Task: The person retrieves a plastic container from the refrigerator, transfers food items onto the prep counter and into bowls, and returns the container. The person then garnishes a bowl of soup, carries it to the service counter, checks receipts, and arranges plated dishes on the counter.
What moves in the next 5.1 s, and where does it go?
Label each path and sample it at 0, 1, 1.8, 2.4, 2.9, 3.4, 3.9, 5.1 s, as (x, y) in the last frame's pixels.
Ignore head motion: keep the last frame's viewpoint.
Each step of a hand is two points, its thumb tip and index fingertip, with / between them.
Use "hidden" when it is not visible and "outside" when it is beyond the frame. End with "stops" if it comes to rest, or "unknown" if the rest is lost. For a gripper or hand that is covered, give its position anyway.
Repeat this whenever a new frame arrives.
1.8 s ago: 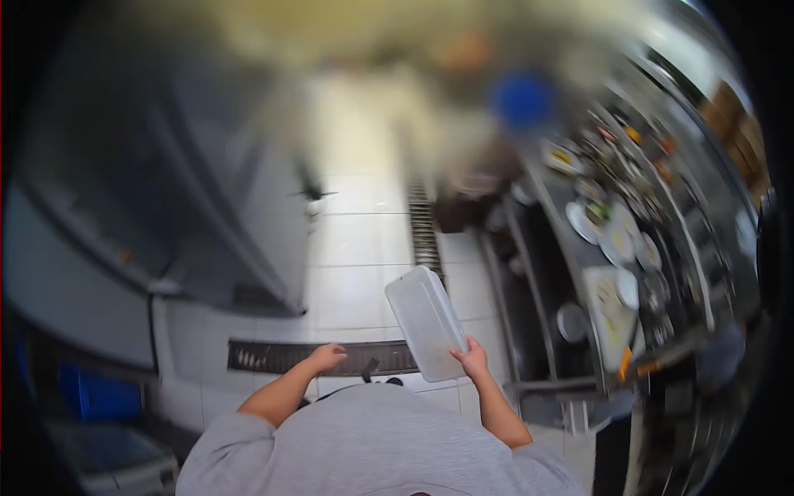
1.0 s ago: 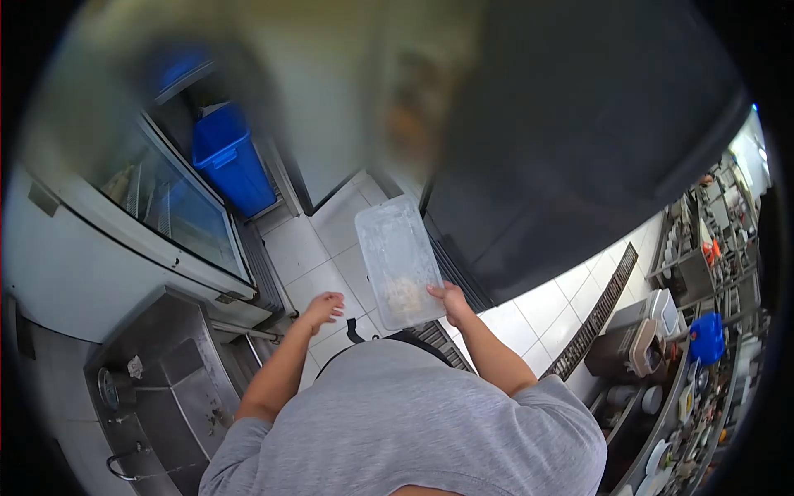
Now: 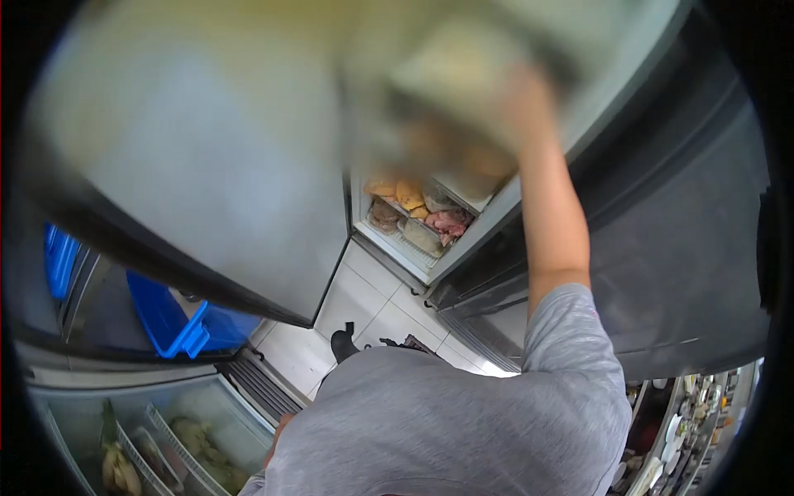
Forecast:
left hand: (304, 413)/(302, 411) (281, 354)/(282, 353) (272, 359)/(274, 364) (282, 355)/(282, 357) (297, 345)/(296, 346) (274, 333)/(272, 328) (317, 332)/(315, 331) (609, 429)/(606, 424)
right hand: (499, 60)/(493, 60) (462, 32)/(459, 29) (424, 259)/(426, 255) (449, 170)/(471, 157) (476, 149)/(498, 148) (467, 197)/(486, 178) (462, 414)/(467, 415) outside

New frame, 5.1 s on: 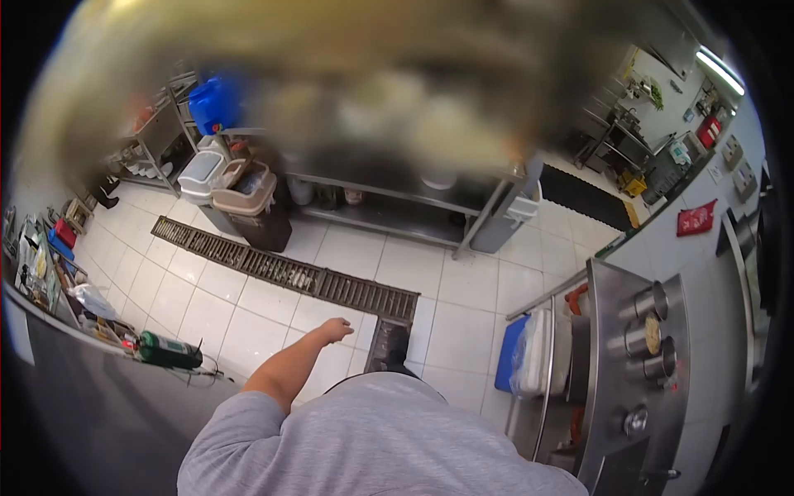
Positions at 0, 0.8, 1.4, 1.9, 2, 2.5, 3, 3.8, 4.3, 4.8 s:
left hand: (352, 332)/(347, 327) (287, 243)/(281, 250) (320, 115)/(322, 116) (291, 87)/(290, 87) (286, 93)/(284, 93) (269, 63)/(268, 57) (269, 59)/(270, 57) (273, 54)/(269, 53) (274, 54)/(270, 53) (266, 55)/(262, 53)
right hand: (492, 450)/(494, 448) (435, 133)/(440, 128) (435, 132)/(438, 133) (386, 105)/(390, 102) (370, 98)/(373, 94) (336, 79)/(337, 75) (339, 79)/(342, 75) (326, 73)/(330, 70) (330, 73)/(333, 69) (335, 75)/(336, 70)

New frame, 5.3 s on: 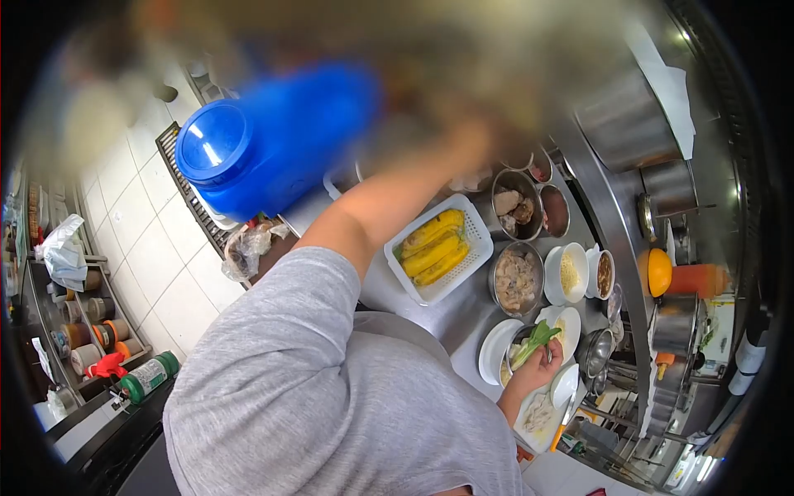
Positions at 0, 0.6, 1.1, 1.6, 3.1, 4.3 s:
left hand: (498, 141)/(489, 123) (455, 208)/(458, 166) (292, 325)/(294, 328) (281, 342)/(281, 344) (365, 396)/(361, 394) (543, 390)/(535, 381)
right hand: (539, 349)/(548, 344) (515, 232)/(520, 222) (498, 79)/(508, 75) (478, 106)/(485, 95) (581, 303)/(580, 303) (591, 307)/(586, 306)

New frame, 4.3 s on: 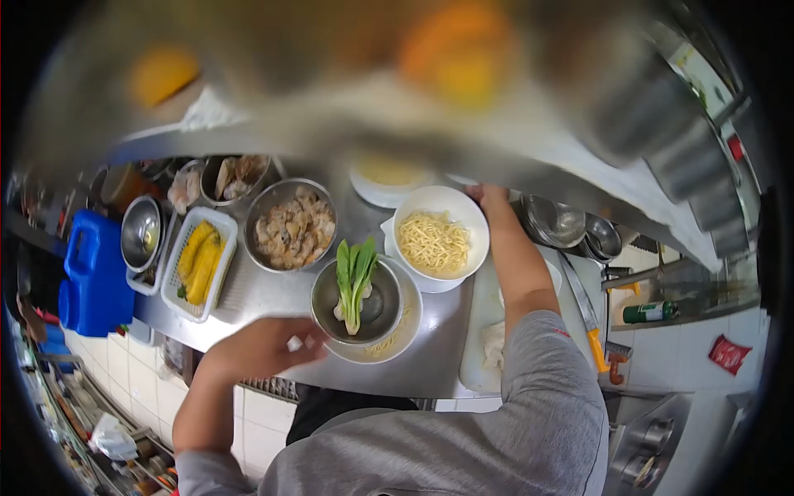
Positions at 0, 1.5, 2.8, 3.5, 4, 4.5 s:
white soup bowl with underplate: hidden hidden (193, 412) (148, 415) (135, 412) (89, 432)
left hand: (327, 352)/(323, 341) (423, 99)/(413, 106) (134, 407)/(158, 398) (131, 444)/(139, 429) (120, 444)/(129, 429) (86, 462)/(88, 450)
right hand: (484, 165)/(479, 170) (531, 164)/(525, 161) (209, 428)/(207, 414) (122, 391)/(131, 396) (114, 381)/(122, 390) (67, 406)/(78, 415)

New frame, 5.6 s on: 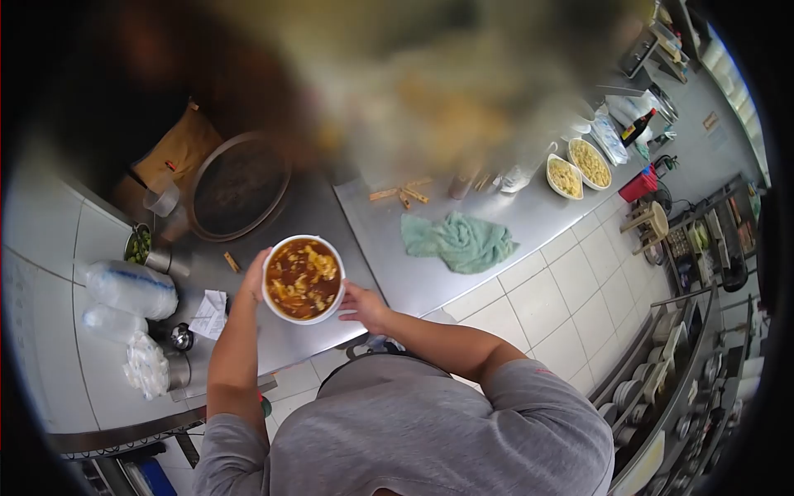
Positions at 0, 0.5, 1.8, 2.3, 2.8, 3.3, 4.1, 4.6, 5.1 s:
pinch of chopped green onion: hidden hidden hidden hidden hidden (467, 96) (384, 176) (299, 272) (303, 272)
left hand: (269, 246)/(285, 254) (239, 222)/(241, 225) (303, 329)/(297, 330) (321, 356)/(317, 357) (322, 355)/(320, 356) (322, 354)/(320, 353) (256, 304)/(251, 296) (59, 164)/(58, 145) unknown
right hand: (345, 281)/(336, 294) (382, 202)/(383, 198) (456, 91)/(453, 91) (445, 84)/(443, 83) (458, 97)/(450, 97) (461, 89)/(461, 87) (325, 205)/(323, 196) (290, 269)/(289, 268) (293, 266)/(296, 260)

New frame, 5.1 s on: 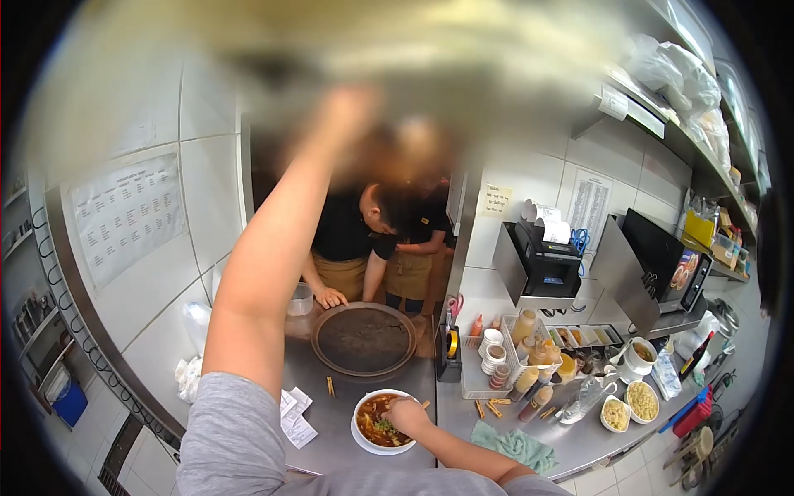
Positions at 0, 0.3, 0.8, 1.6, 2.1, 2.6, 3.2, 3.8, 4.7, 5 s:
paper order receipt: hidden hidden (383, 293) (295, 401) (302, 406) stops
green towel: (514, 446) (514, 446) (514, 446) (513, 445) (508, 437) (529, 425) (529, 425) (529, 425) hidden hidden
clear plastic bag: (581, 399) (581, 399) (581, 399) (581, 399) (581, 399) (581, 399) (581, 399) (592, 398) (745, 288) hidden
left hand: (374, 100)/(371, 91) (404, 65)/(401, 71) (357, 291)/(362, 268) (293, 411)/(275, 393) (496, 438)/(503, 421) (548, 424)/(552, 405) (579, 408)/(580, 394) (592, 384)/(586, 384) (731, 317)/(733, 304) (741, 328)/(745, 321)
right hand: (391, 414)/(394, 412) (392, 416)/(389, 417) (389, 413)/(382, 408) (510, 446)/(518, 443) (513, 437)/(517, 430) (570, 413)/(565, 407) (632, 359)/(633, 352) (621, 387)/(629, 369) (734, 298)/(737, 293) (728, 251)/(734, 248)

